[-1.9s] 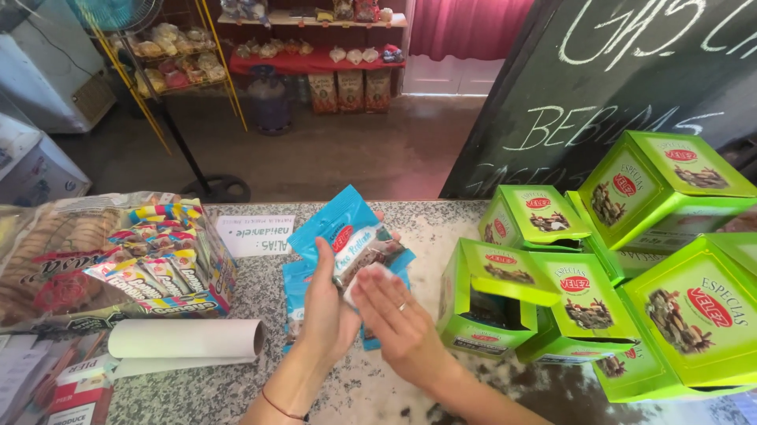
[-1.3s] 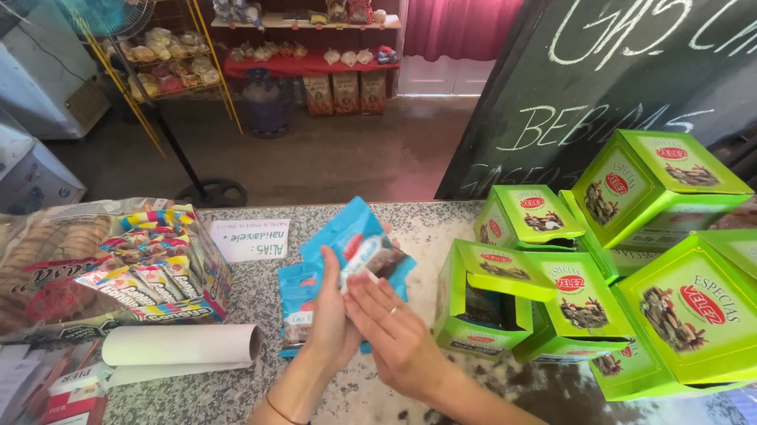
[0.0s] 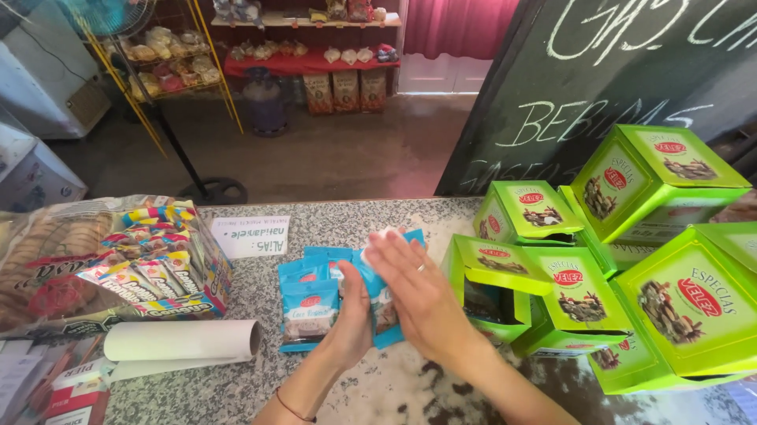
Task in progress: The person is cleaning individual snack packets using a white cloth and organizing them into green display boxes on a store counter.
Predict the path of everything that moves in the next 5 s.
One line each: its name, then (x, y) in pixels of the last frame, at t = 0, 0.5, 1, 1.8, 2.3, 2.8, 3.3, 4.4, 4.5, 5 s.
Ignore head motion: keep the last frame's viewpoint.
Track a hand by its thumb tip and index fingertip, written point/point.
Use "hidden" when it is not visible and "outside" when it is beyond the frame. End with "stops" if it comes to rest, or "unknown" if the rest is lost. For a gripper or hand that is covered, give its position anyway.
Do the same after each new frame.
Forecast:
white cloth: (381, 242) (421, 255) (450, 322) (552, 333) (518, 308) (511, 316) (504, 324) (451, 273) (455, 265) (465, 256)
blue snack packet: (381, 289) (384, 278) (386, 288) (514, 330) (488, 285) (485, 290) hidden hidden hidden hidden
blue snack packet: (307, 307) (307, 307) (307, 307) (307, 307) (307, 307) (307, 307) (307, 307) (321, 289) (337, 277) (347, 256)
green display box with flap lid: (492, 292) (492, 292) (492, 292) (474, 294) (483, 296) (481, 298) (480, 297) (490, 293) stops
left hand: (342, 264)/(384, 242) (356, 254)/(353, 250) (360, 247)/(353, 248) (377, 256)/(392, 266) (379, 257)/(394, 266) (380, 257)/(390, 262) (375, 294)/(358, 267) (345, 300)/(336, 267) (367, 285)/(345, 246) (331, 236)/(337, 238)
right hand: (396, 283)/(369, 251) (432, 256)/(424, 214) (422, 279)/(420, 242) (505, 311)/(476, 263) (490, 279)/(478, 260) (491, 305)/(497, 268) (471, 295)/(471, 282) (469, 290)/(428, 264) (469, 281)/(438, 254) (468, 251)/(462, 250)

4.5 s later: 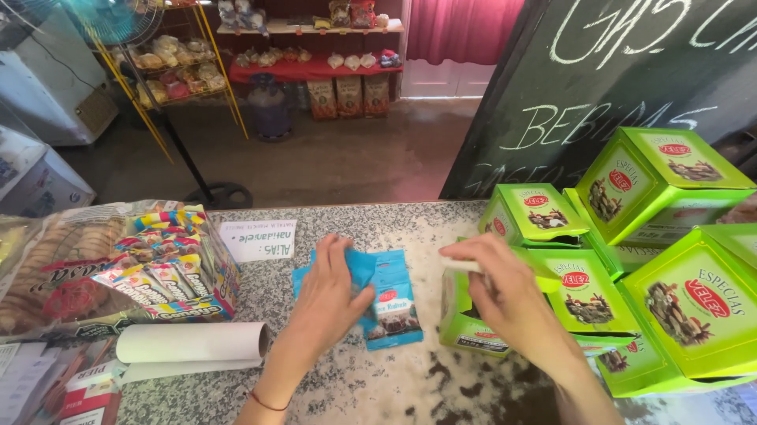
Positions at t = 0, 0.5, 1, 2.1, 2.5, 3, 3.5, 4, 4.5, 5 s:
white cloth: (461, 264) (471, 256) (406, 254) (384, 263) (364, 287) (392, 246) (369, 278) (371, 263) (394, 262) (389, 251)
blue snack packet: (345, 276) (356, 255) (369, 271) (352, 266) (348, 261) (370, 261) (391, 260) (381, 265) (391, 276) (379, 278)
left hand: (374, 286)/(352, 248) (339, 237)/(343, 240) (346, 249)/(385, 239) (338, 252)/(372, 235) (329, 248)/(366, 231) (355, 250)/(385, 239) (341, 255)/(408, 258) (331, 255)/(382, 253) (349, 257)/(407, 242) (351, 260)/(382, 233)
right hand: (475, 280)/(445, 254) (474, 251)/(468, 249) (437, 298)/(386, 264) (414, 296)/(371, 282) (402, 312)/(357, 296) (422, 284)/(386, 256) (398, 302)/(364, 281) (363, 331)/(363, 269) (369, 339)/(362, 265) (368, 321)/(388, 247)

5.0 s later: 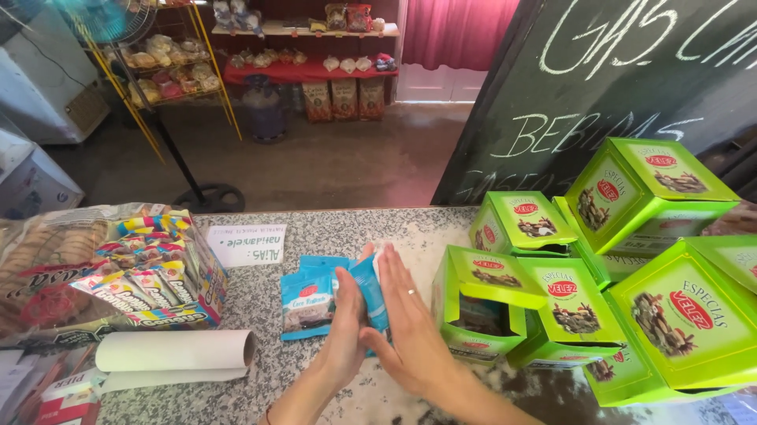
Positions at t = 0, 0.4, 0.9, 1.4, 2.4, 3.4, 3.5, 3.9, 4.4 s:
white cloth: (380, 260) (403, 289) (429, 322) (427, 296) (363, 303) (352, 298) (356, 292) (356, 286) (367, 283)
blue snack packet: (368, 292) (378, 283) (392, 301) (379, 290) (333, 251) (348, 257) (346, 256) (358, 261) (361, 268)
left hand: (341, 269)/(374, 241) (337, 272)/(359, 233) (388, 284)/(378, 272) (378, 282)/(329, 284) (310, 245)/(358, 238) (321, 255)/(327, 267) (324, 254)/(355, 252) (332, 259)/(376, 254) (324, 254)/(359, 250)
right hand: (358, 331)/(379, 256) (379, 314)/(376, 268) (405, 286)/(414, 275) (422, 275)/(411, 263) (370, 318)/(341, 308) (384, 318)/(348, 300) (394, 309)/(359, 287) (394, 310)/(361, 284) (407, 301)/(375, 266)

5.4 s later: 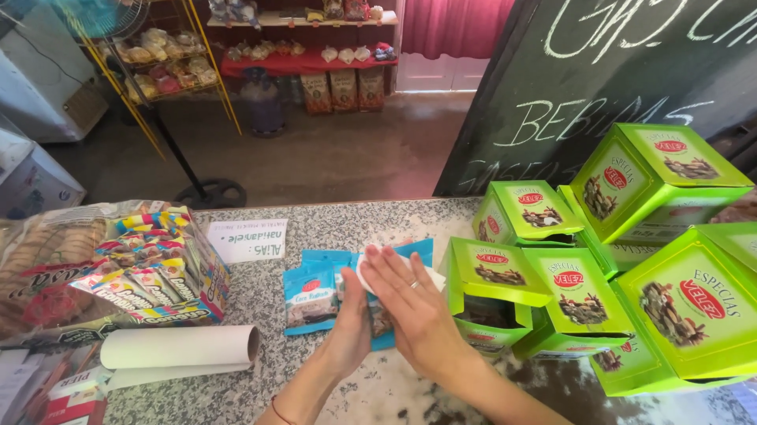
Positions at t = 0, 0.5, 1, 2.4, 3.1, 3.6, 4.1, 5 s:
white cloth: (390, 272) (406, 241) (459, 255) (546, 269) (496, 308) (466, 321) (451, 294) hidden
blue snack packet: (384, 295) (386, 289) (383, 285) (523, 269) (477, 292) hidden hidden hidden
blue snack packet: (370, 338) (370, 338) (370, 338) (370, 338) (370, 338) (370, 338) (370, 338) (363, 265)
left hand: (344, 272)/(383, 250) (385, 271)/(391, 264) (358, 256)/(330, 270) (378, 273)/(396, 272) (375, 272)/(386, 267) (385, 277)/(383, 268) (412, 322)/(383, 303) (345, 251)/(361, 238)
right hand: (397, 298)/(366, 266) (415, 275)/(404, 236) (481, 248)/(475, 213) (538, 245)/(531, 223) (488, 290)/(490, 250) (464, 321)/(463, 313) (453, 305)/(451, 306) (421, 279)/(405, 244)

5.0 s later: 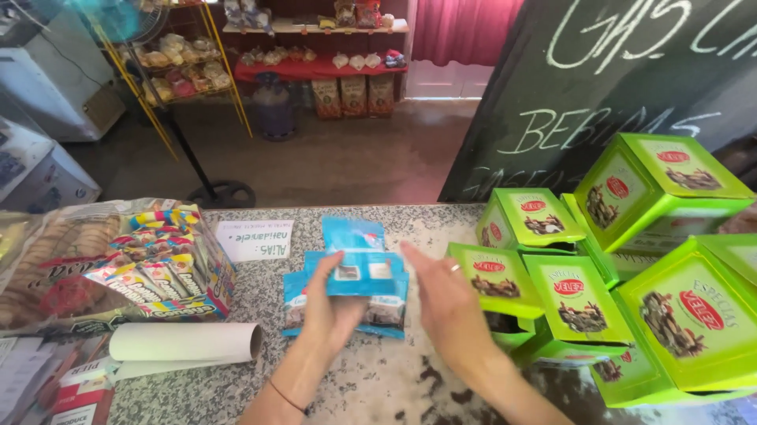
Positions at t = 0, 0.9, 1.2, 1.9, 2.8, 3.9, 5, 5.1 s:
white cloth: hidden (356, 280) (374, 263) (388, 249) (371, 261) (433, 292) (367, 272) (372, 269)
blue snack packet: (360, 261) (345, 241) (338, 243) (366, 257) (400, 269) (379, 277) (341, 250) (343, 252)
left hand: (346, 251)/(363, 239) (322, 246)/(332, 251) (319, 247)/(347, 232) (352, 263)/(376, 245) (323, 273)/(392, 253) (377, 265)/(375, 236) (332, 245)/(380, 235) (330, 243)/(374, 235)
right hand: (421, 281)/(405, 246) (395, 308)/(352, 284) (406, 290)/(374, 262) (417, 293)/(386, 249) (352, 349)/(362, 266) (408, 280)/(407, 261) (400, 298)/(366, 271) (398, 294)/(372, 265)

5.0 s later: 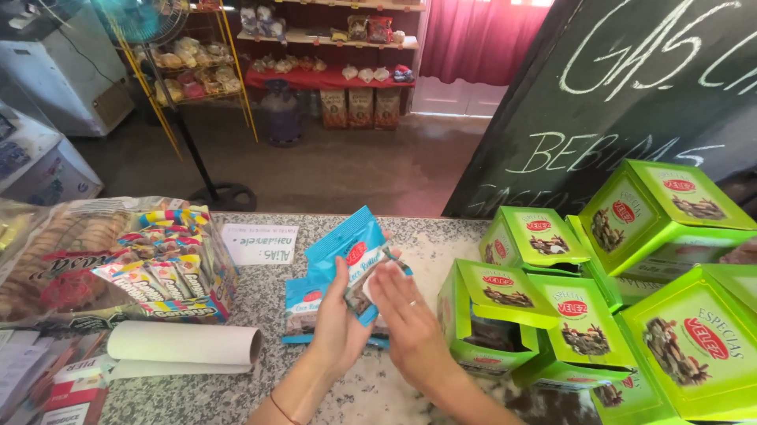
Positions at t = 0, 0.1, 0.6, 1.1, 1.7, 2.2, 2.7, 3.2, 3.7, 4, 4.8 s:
white cloth: (374, 284) (379, 281) (362, 297) hidden hidden (431, 270) (446, 290) (484, 329) (562, 252) (502, 263) (471, 320)
blue snack packet: (357, 262) (356, 264) (375, 268) (375, 285) (384, 298) (380, 297) (398, 307) (509, 390) (531, 293) (486, 307) hidden
left hand: (342, 255)/(389, 248) (340, 253)/(383, 247) (346, 267)/(402, 279) (348, 268)/(369, 267) (352, 279)/(364, 277) (373, 267)/(334, 279) (350, 266)/(345, 267) (338, 258)/(361, 264) (342, 260)/(363, 267) (342, 259)/(365, 266) (345, 310)/(324, 290)
right hand: (405, 313)/(373, 283) (404, 308)/(380, 278) (385, 326)/(362, 299) (400, 304)/(392, 267) (372, 334)/(393, 258) (432, 297)/(404, 263) (408, 300)/(410, 272) (486, 375)/(464, 363) (539, 283)/(529, 258) (490, 295)/(485, 269) (463, 352)/(477, 353)

